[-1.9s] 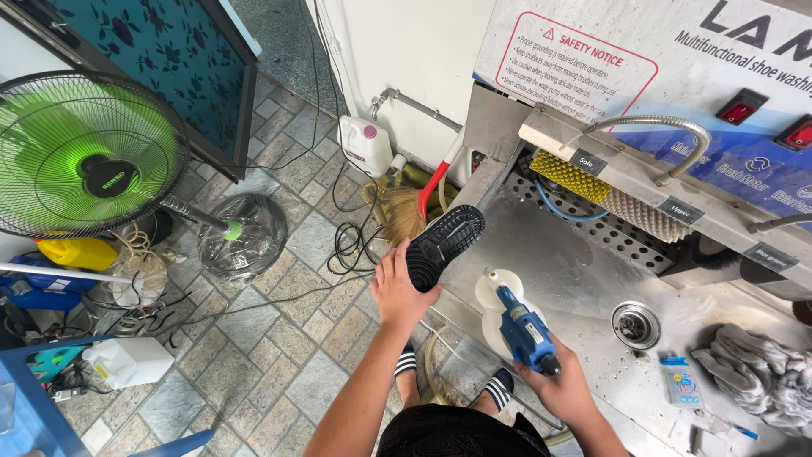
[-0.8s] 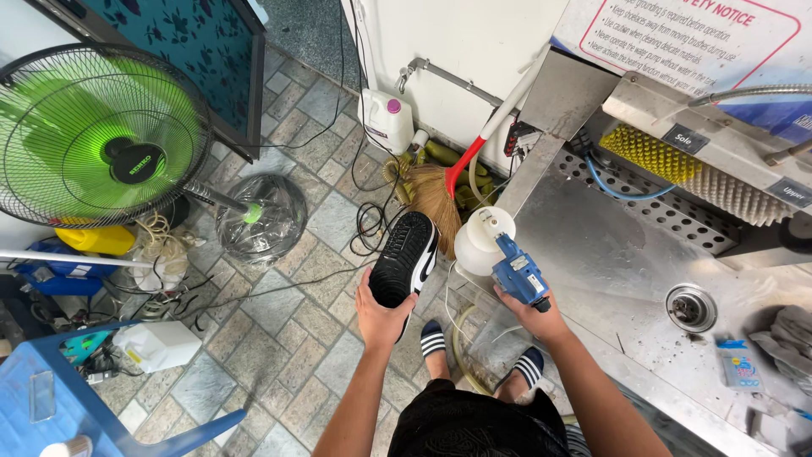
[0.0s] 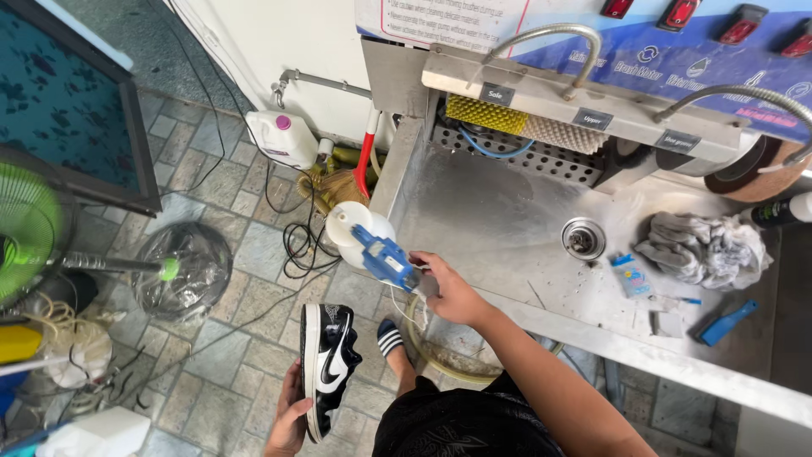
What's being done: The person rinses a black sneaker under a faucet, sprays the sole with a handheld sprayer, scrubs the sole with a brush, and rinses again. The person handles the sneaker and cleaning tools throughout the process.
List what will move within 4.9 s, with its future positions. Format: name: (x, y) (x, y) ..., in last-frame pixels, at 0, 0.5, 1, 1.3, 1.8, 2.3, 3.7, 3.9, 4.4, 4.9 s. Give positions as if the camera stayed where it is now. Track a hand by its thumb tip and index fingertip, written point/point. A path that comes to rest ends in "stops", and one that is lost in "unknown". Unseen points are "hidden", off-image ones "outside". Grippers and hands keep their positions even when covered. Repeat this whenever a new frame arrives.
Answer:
black and white sneaker: (327, 366) (439, 361) (495, 284) (497, 288) (499, 282) (501, 287) (508, 281) stops
blue spray gun with white bottle: (377, 251) (365, 273) stops
thin metal pick: (534, 293) (534, 293) (534, 293) (534, 293) (530, 278) (524, 257) (535, 256) (540, 258) (543, 259) (549, 264)
left hand: (309, 397)/(303, 360) (446, 406)/(399, 362) (496, 331)/(457, 287) (498, 337)/(456, 291) (502, 333)/(458, 290) (501, 331)/(465, 285) (513, 323)/(480, 280) (513, 323)/(481, 280) (513, 324)/(486, 280) (509, 323)/(490, 281)
right hand: (434, 297)/(415, 254) (566, 292)/(556, 279) (568, 327)/(570, 323) (525, 322)/(535, 324) (527, 298)/(533, 296) (540, 241)/(540, 238) (547, 252)/(548, 246) stops

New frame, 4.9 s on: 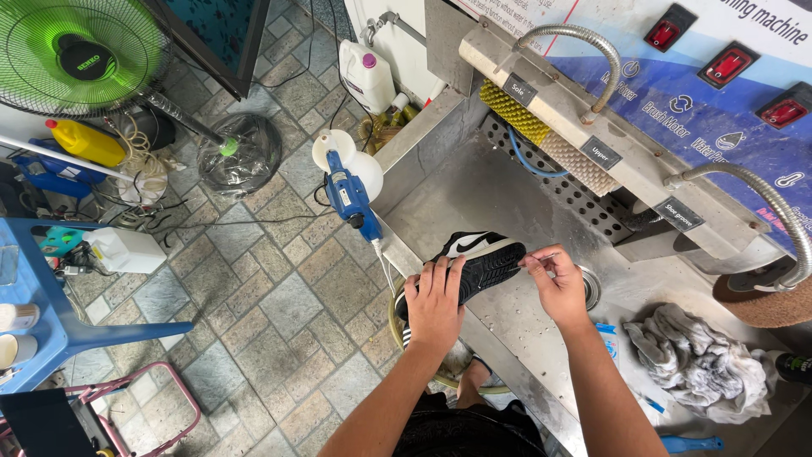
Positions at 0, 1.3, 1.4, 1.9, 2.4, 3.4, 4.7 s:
black and white sneaker: (476, 265) (272, 253) (274, 230) (343, 168) (405, 176) (406, 176) (411, 185)
blue spray gun with white bottle: (348, 189) (348, 189) (348, 189) (395, 220) (438, 267) (447, 263) (466, 281)
thin metal pick: (518, 268) hidden hidden (542, 339) stops
left hand: (459, 306)/(458, 257) (294, 292)/(233, 267) (288, 266)/(233, 238) (331, 206)/(305, 152) (387, 215)/(379, 155) (388, 217)/(384, 159) (391, 220)/(387, 161)
right hand: (527, 260)/(530, 256) (434, 261)/(443, 226) (396, 248)/(406, 212) (405, 261)/(411, 246) (441, 308)/(451, 306) (445, 301)/(456, 302) (458, 321)/(467, 319)

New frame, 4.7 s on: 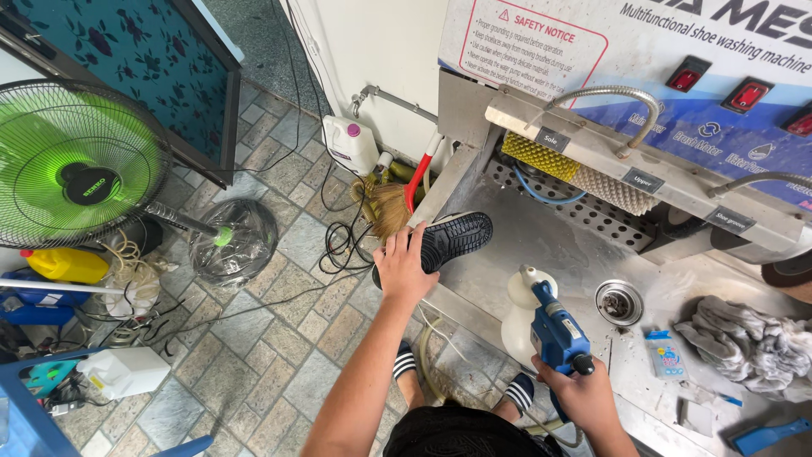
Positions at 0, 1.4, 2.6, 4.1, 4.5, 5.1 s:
blue spray gun with white bottle: (551, 328) (552, 342) (539, 341) (537, 332) stops

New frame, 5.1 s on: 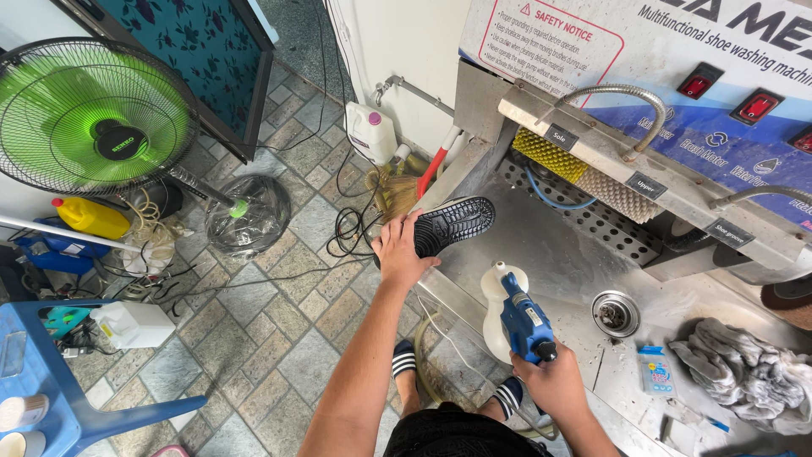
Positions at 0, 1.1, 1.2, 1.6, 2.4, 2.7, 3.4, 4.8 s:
blue spray gun with white bottle: (520, 321) (517, 314) (516, 316) (515, 314) (505, 315) stops

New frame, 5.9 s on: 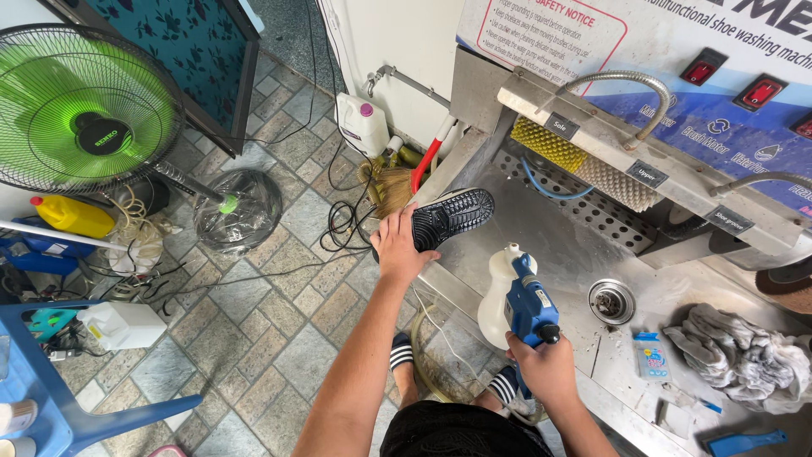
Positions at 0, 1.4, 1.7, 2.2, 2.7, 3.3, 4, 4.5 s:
right hand: (511, 337)/(516, 341) (504, 343)/(511, 337) (518, 342)/(523, 343) (519, 346)/(526, 344) (526, 341)/(534, 344) (528, 337)/(539, 339) (521, 342)/(530, 333) (521, 340)/(527, 335)

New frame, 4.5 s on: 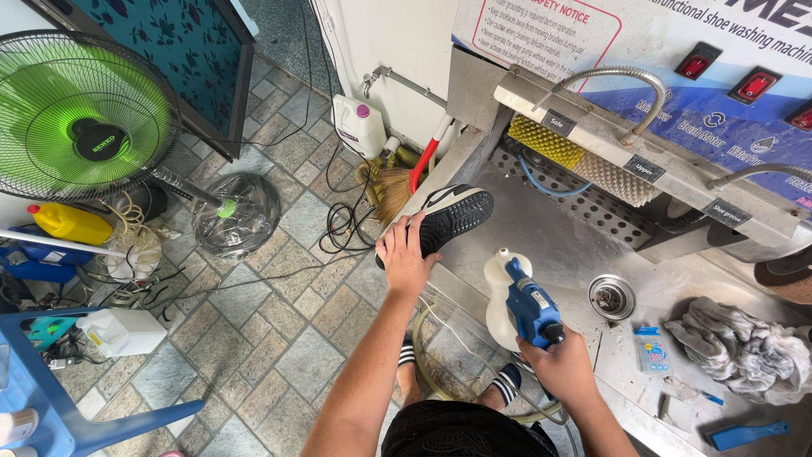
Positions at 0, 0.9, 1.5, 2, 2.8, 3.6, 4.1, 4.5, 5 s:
black and white sneaker: (448, 217) (448, 219) (449, 219) (449, 218) (446, 222) (308, 267) (323, 265) (328, 308) (439, 362)
blue spray gun with white bottle: (528, 306) (526, 316) (528, 318) (522, 319) (555, 325) (439, 257) (426, 255) (429, 250) (433, 248)
left hand: (441, 259)/(420, 212) (441, 259)/(420, 213) (441, 257)/(417, 210) (442, 259)/(417, 210) (432, 250)/(412, 227) (308, 299)/(279, 295) (317, 292)/(293, 283) (302, 327)/(290, 301) (402, 366)/(402, 333)
right hand: (521, 341)/(527, 336) (522, 353)/(529, 340) (526, 357)/(535, 341) (528, 361)/(534, 345) (538, 355)/(541, 346) (430, 282)/(436, 268) (422, 279)/(426, 263) (427, 292)/(431, 271) (524, 327)/(519, 296)

